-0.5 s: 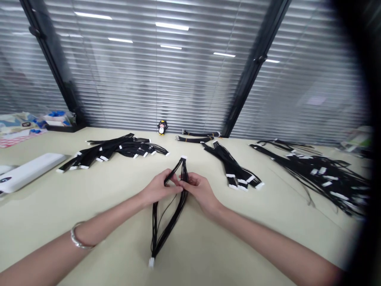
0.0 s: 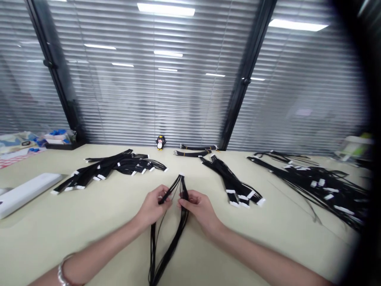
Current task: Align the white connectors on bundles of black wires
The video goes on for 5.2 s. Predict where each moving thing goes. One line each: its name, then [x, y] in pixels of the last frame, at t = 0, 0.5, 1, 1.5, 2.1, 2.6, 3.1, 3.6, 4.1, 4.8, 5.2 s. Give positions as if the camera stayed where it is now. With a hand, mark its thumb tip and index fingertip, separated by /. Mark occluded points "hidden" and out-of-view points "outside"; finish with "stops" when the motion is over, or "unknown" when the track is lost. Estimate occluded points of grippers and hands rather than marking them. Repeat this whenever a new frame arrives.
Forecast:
black wire bundle with white connectors: [177, 230] [179, 217] [178, 217] [175, 220] [168, 232] [166, 240] [168, 239] [168, 241] [168, 242] [169, 239] [167, 239]
left hand: [172, 201]/[172, 197] [171, 193]/[171, 193] [177, 199]/[172, 197] [168, 198]/[170, 197] [172, 193]/[169, 191] [171, 193]/[171, 193] [173, 194]/[171, 195] [173, 195]/[170, 193] [174, 197]/[172, 195] stops
right hand: [181, 200]/[180, 199] [179, 199]/[177, 197] [177, 205]/[179, 199] [172, 203]/[173, 197] [173, 201]/[173, 197] stops

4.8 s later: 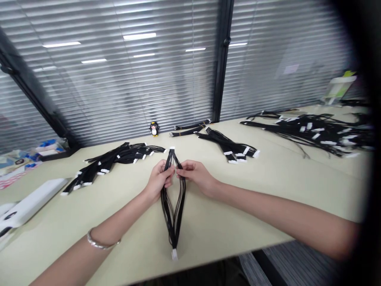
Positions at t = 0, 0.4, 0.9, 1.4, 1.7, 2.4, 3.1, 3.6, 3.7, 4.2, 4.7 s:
black wire bundle with white connectors: [179, 202] [177, 202] [176, 200] [176, 199] [176, 199] [173, 197] [174, 197] [173, 197] [168, 196] [165, 198] [170, 198]

